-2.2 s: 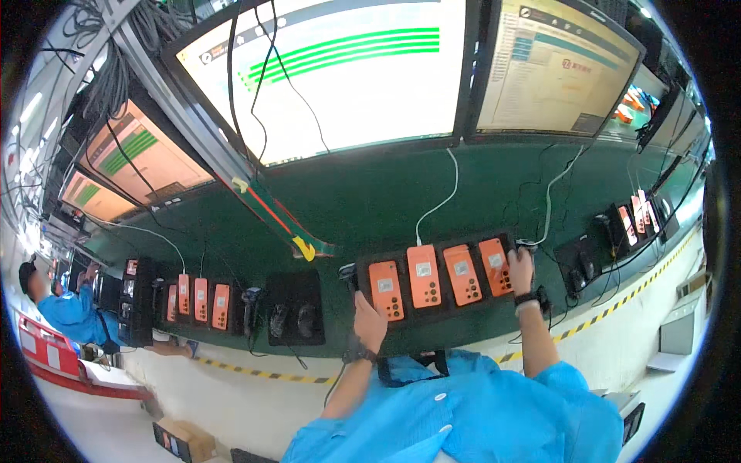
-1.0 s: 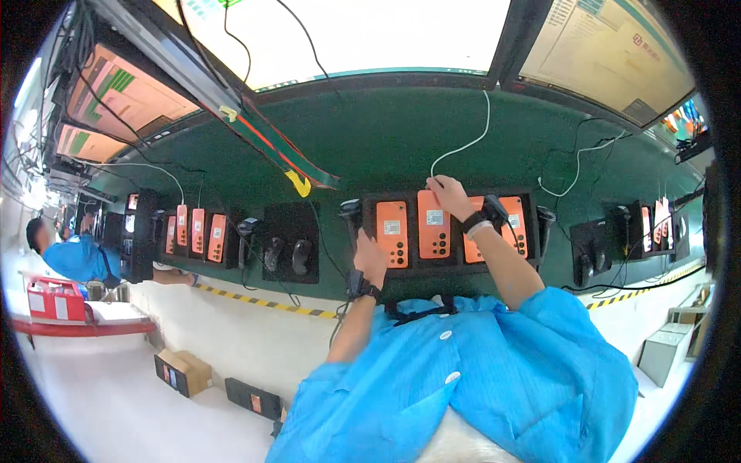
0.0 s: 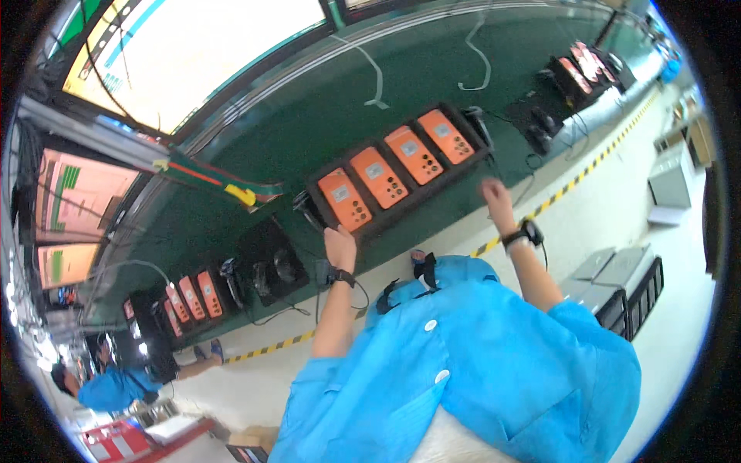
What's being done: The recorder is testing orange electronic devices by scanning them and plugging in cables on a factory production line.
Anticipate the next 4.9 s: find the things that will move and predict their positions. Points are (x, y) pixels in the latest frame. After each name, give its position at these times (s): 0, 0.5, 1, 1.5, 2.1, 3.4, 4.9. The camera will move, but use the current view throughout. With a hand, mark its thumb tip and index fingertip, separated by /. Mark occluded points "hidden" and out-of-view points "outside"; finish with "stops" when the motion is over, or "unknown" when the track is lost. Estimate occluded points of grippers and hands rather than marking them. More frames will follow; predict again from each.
left hand: (343, 225)/(337, 233) (336, 214)/(326, 222) (448, 273)/(441, 269) (528, 255)/(521, 257) (602, 173)/(600, 177) (563, 95)/(557, 99) (559, 91)/(550, 101)
right hand: (485, 192)/(483, 189) (481, 358)/(480, 359) (524, 319)/(521, 319) (565, 281)/(561, 280) (603, 260)/(599, 264) (598, 78)/(597, 76) (589, 57)/(587, 50)

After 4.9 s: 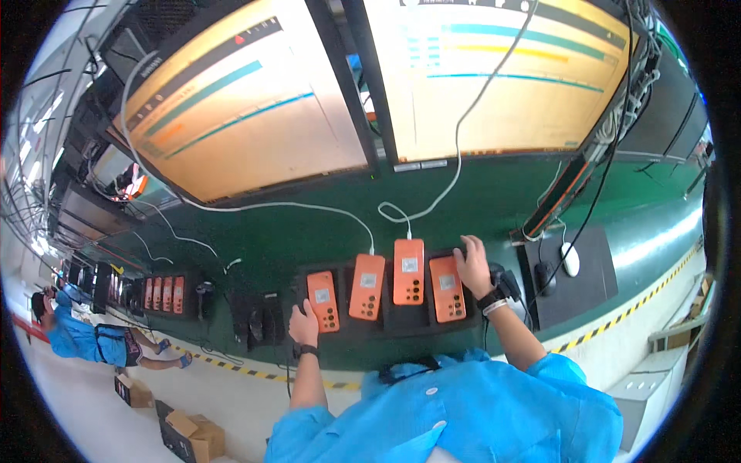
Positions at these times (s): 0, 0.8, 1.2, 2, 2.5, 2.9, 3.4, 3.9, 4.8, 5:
white USB cable: (457, 168) (457, 168) (457, 168) (457, 168) (457, 168) (457, 168) (457, 168) (468, 166) (455, 196) (454, 192)
orange smartphone: (409, 272) (409, 272) (409, 272) (409, 272) (409, 272) (409, 272) (409, 272) (408, 269) (403, 297) (403, 297)
right hand: (456, 252)/(464, 237) (410, 236)/(412, 237) (410, 237)/(413, 238) (411, 237)/(413, 238) (410, 238)/(413, 239) (410, 237)/(414, 239) (411, 237)/(414, 239) (410, 237)/(414, 237) (404, 238)/(406, 239) (412, 228)/(419, 220)

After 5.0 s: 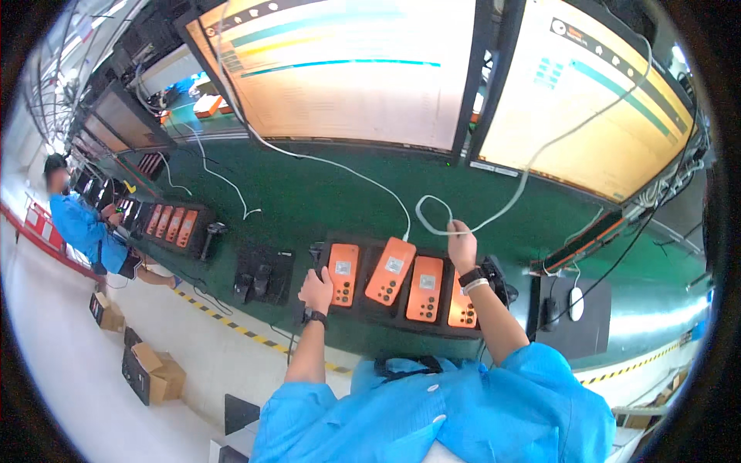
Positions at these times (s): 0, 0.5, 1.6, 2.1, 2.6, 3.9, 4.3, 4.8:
white USB cable: (509, 204) (555, 233) (555, 233) (555, 233) (555, 233) (555, 233) (555, 233) hidden
left hand: (324, 268)/(313, 273) (325, 267)/(316, 273) (328, 265)/(319, 271) (329, 263)/(321, 269) (329, 311)/(320, 309) (320, 394)/(325, 395) (307, 392)/(312, 393) (309, 398)/(315, 400)
right hand: (448, 227)/(455, 222) (408, 236)/(415, 235) (409, 233)/(409, 236) (411, 230)/(413, 232) (422, 221)/(423, 220) (412, 227)/(418, 233) (422, 219)/(426, 226) (420, 202)/(424, 211)

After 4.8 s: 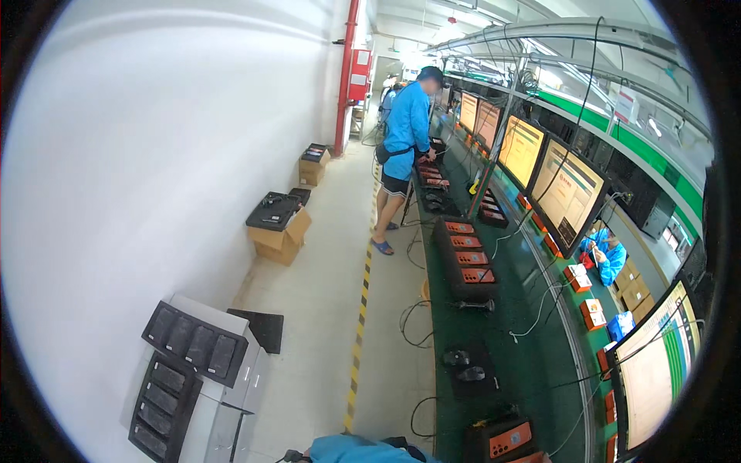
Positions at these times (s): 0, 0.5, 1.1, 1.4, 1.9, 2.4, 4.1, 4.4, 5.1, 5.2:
white USB cable: (577, 424) (587, 410) (590, 413) (581, 420) (574, 372) hidden hidden hidden hidden hidden
orange smartphone: (530, 458) outside outside outside outside hidden hidden hidden hidden hidden
black tray of orange phones: (491, 208) (491, 208) (491, 208) (491, 208) (491, 208) (491, 208) (500, 223) (500, 236) (466, 243) (466, 243)
orange smartphone: (492, 216) (492, 216) (492, 216) (492, 216) (492, 216) (492, 216) (513, 240) (509, 261) (482, 267) (482, 267)
left hand: (333, 427)/(331, 431) (335, 437)/(332, 435) (356, 418)/(352, 421) (359, 407)/(353, 411) (338, 349)/(335, 355) (342, 318)/(339, 325) (386, 230)/(385, 236) (414, 229)/(413, 235) (453, 224)/(456, 222) (468, 248)/(474, 246)
right hand: (554, 454)/(545, 460) (541, 461)/outside (534, 462)/outside outside (424, 349)/(418, 356) (429, 239)/(425, 243) (509, 264)/(511, 268) (492, 297)/(497, 296) (474, 324)/(478, 333) (471, 326)/(470, 336)

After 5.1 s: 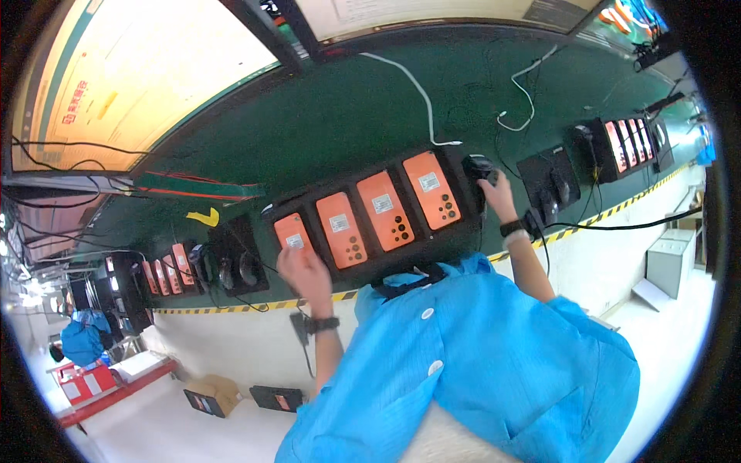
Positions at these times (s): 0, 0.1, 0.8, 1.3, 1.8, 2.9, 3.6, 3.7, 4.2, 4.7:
white USB cable: (419, 89) (419, 89) (419, 89) (419, 89) (419, 89) (419, 89) (419, 89) (419, 89) (352, 115) (377, 126)
white USB cable: (524, 93) (524, 93) (524, 93) (524, 93) (527, 87) (516, 124) (515, 135) (515, 133) (493, 103) (482, 115)
orange smartphone: (432, 190) (432, 190) (432, 190) (432, 190) (432, 190) (447, 214) (440, 224) (443, 221) (435, 188) (426, 185)
black barcode scanner: (478, 171) (477, 173) (454, 188) (479, 167) (468, 169) stops
left hand: (310, 252)/(297, 246) (367, 214)/(356, 200) (422, 182)/(398, 149) (422, 185)/(405, 162) (415, 177)/(403, 167) (452, 204)/(446, 197) (439, 214)/(434, 199) (419, 192)/(413, 174) (350, 141)/(362, 146) (280, 224)/(270, 213)
right hand: (481, 180)/(490, 171) (473, 179)/(478, 177) (451, 208)/(455, 215) (472, 182)/(477, 179) (510, 126)/(505, 124) (454, 187)/(447, 183) (448, 205)/(447, 203) (446, 209)/(444, 208) (439, 166)/(435, 140) (350, 208)/(357, 206)

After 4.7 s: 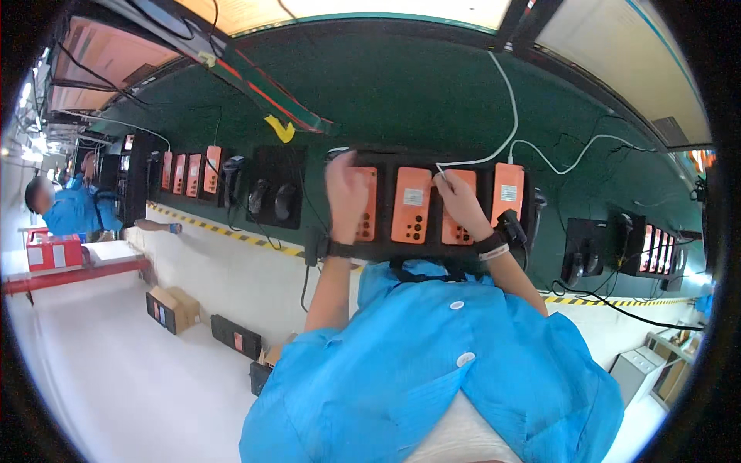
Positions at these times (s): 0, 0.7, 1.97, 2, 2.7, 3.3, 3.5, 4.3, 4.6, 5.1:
white USB cable: (513, 130) (449, 117) (469, 131) (471, 130) (453, 120) (451, 121) (449, 121) (450, 130) stops
black barcode scanner: (338, 156) (326, 200) (339, 172) (339, 168) (340, 170) (329, 208) (337, 206) (339, 203) stops
left hand: (355, 168)/(349, 153) (328, 224)/(327, 212) (340, 182)/(326, 168) (339, 177)/(324, 164) (342, 171)/(343, 172) (330, 221)/(334, 227) (341, 218)/(344, 227) (346, 216)/(345, 227) stops
right hand: (430, 185)/(434, 187) (373, 195)/(389, 178) (370, 198)/(382, 189) (373, 197)/(384, 189) (376, 186)/(388, 173) (373, 193)/(386, 176) (374, 193)/(386, 177) (378, 190)/(385, 173) stops

